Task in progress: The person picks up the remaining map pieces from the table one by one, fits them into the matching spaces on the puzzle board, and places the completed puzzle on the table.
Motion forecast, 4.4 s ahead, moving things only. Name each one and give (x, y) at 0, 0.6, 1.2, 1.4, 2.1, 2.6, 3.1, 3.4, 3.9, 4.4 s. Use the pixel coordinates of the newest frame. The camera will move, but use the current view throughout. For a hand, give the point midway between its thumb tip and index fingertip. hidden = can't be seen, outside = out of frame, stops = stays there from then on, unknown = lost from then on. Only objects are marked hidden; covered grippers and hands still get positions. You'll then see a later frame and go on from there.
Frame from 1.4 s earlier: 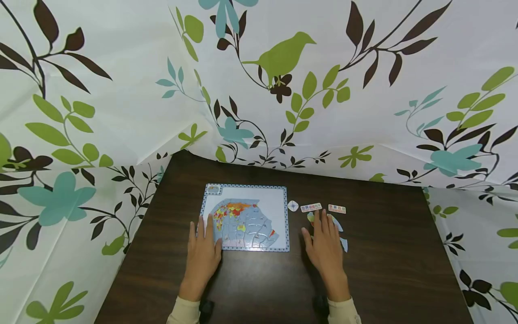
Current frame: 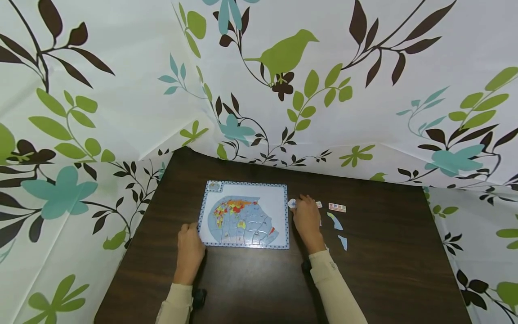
round white compass puzzle piece: (292, 203) (292, 203) (283, 194) (269, 187) (230, 185) stops
right hand: (293, 208) (294, 205) (285, 193) (271, 186) (229, 181) (225, 184) (225, 187) (225, 187) (236, 183) (271, 173)

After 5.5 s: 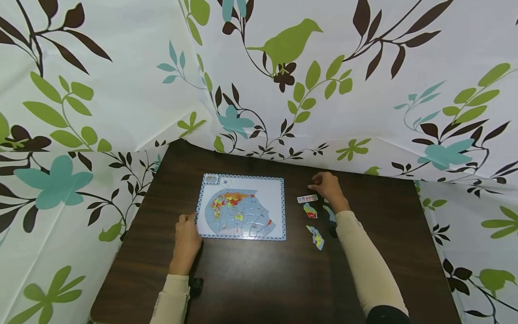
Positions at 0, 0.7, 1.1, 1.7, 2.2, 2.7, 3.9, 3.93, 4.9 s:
long white title puzzle piece: (308, 199) (307, 198) (307, 197) (307, 196) (303, 189) (290, 181) (254, 177) (253, 178) (247, 181)
right hand: (312, 184) (312, 195) (312, 199) (314, 195) (310, 188) (297, 180) (255, 177) (254, 177) (247, 181)

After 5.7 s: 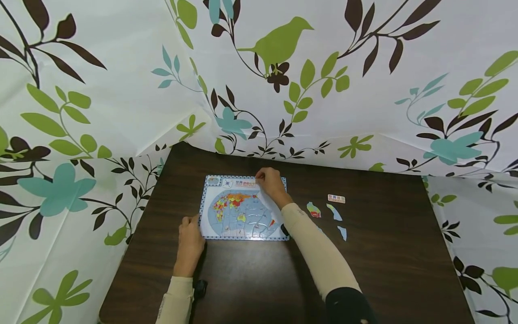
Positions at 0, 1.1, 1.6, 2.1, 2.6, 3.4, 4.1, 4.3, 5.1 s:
short white puzzle piece with orange text: (337, 199) hidden (335, 198) (336, 198) (334, 196) (318, 184) (297, 176) (291, 175) (279, 181)
world map puzzle board: (244, 208) (245, 206) (253, 205) stops
left hand: (193, 226) (195, 224) (203, 221) stops
right hand: (254, 179) (315, 179) (337, 193) (341, 199) (339, 196) (324, 183) (302, 176) (296, 174) (284, 179)

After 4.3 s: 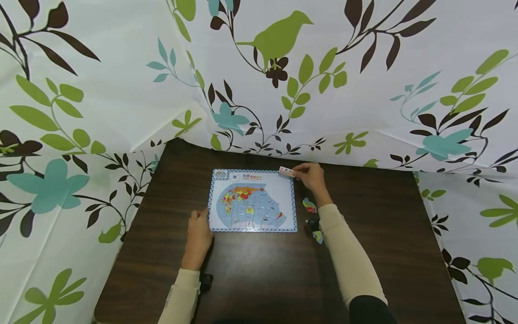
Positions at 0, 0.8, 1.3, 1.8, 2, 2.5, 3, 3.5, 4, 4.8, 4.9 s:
short white puzzle piece with orange text: (287, 172) (276, 177) stops
right hand: (292, 171) (280, 176) (279, 177) (284, 175) (289, 174) (296, 183) (304, 190) (309, 201) (310, 212) (310, 207) (310, 205)

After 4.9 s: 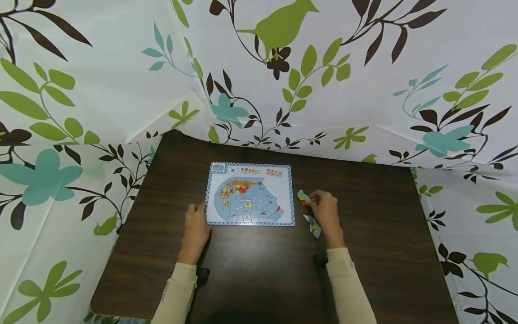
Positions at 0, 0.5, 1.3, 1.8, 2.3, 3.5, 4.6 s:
green and red map piece: (304, 197) (294, 187) (278, 180) (271, 182) stops
right hand: (308, 201) (297, 188) (281, 180) (274, 183) (272, 185) (267, 186) (272, 176)

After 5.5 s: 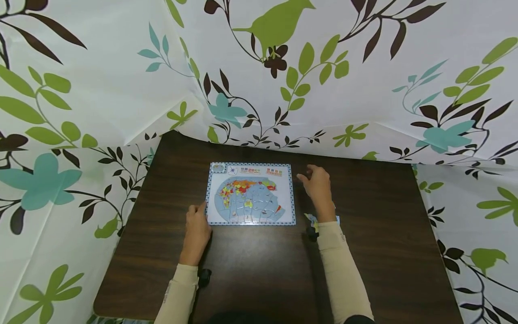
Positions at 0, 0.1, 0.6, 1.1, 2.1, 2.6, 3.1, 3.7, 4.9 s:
curved blue and green map piece: hidden hidden hidden (327, 199) (327, 199) (327, 199) (324, 199) (311, 185) (279, 179)
right hand: (304, 170) (309, 172) (330, 189) (333, 204) (330, 206) (332, 203) (329, 203) (315, 187) (281, 181)

